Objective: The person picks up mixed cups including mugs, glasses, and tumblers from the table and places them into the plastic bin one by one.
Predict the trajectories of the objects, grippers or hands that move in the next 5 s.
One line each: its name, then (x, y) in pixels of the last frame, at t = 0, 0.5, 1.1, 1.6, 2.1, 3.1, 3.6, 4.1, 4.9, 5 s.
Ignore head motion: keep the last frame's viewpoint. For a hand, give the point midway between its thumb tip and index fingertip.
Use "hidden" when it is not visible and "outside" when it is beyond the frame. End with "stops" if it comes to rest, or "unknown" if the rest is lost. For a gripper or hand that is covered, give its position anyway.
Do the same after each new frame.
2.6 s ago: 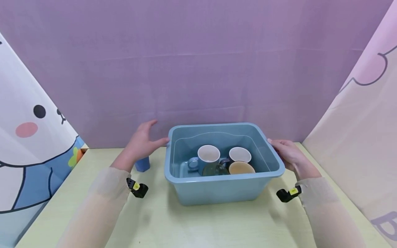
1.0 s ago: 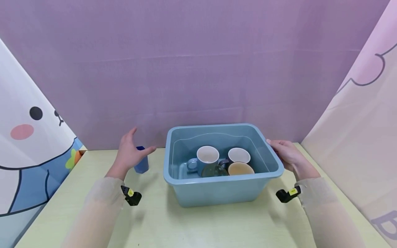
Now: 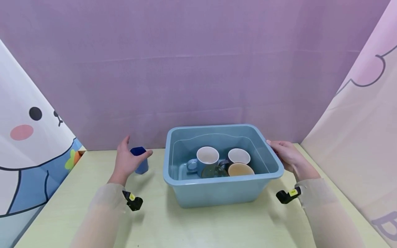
blue hexagonal plastic cup: (140, 161) (140, 161) (140, 161) (139, 160) (139, 160) (135, 159) (137, 155) (142, 152) (150, 145) (151, 144)
left hand: (137, 143) (137, 145) (137, 147) (134, 149) (136, 151) (133, 149) (135, 144) (140, 141) (151, 133) (152, 132)

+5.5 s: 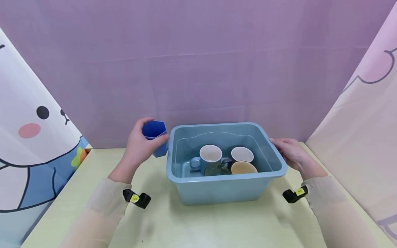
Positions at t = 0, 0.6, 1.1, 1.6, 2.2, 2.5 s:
blue hexagonal plastic cup: (156, 138) (162, 135) (173, 136) (183, 139) (190, 146) (192, 148)
left hand: (158, 126) (165, 123) (178, 125) (188, 129) (195, 136) (197, 139)

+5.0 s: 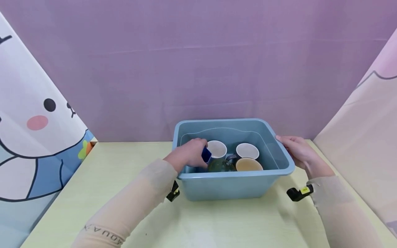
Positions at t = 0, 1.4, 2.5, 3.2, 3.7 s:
left hand: (207, 157) (206, 162) (204, 163) stops

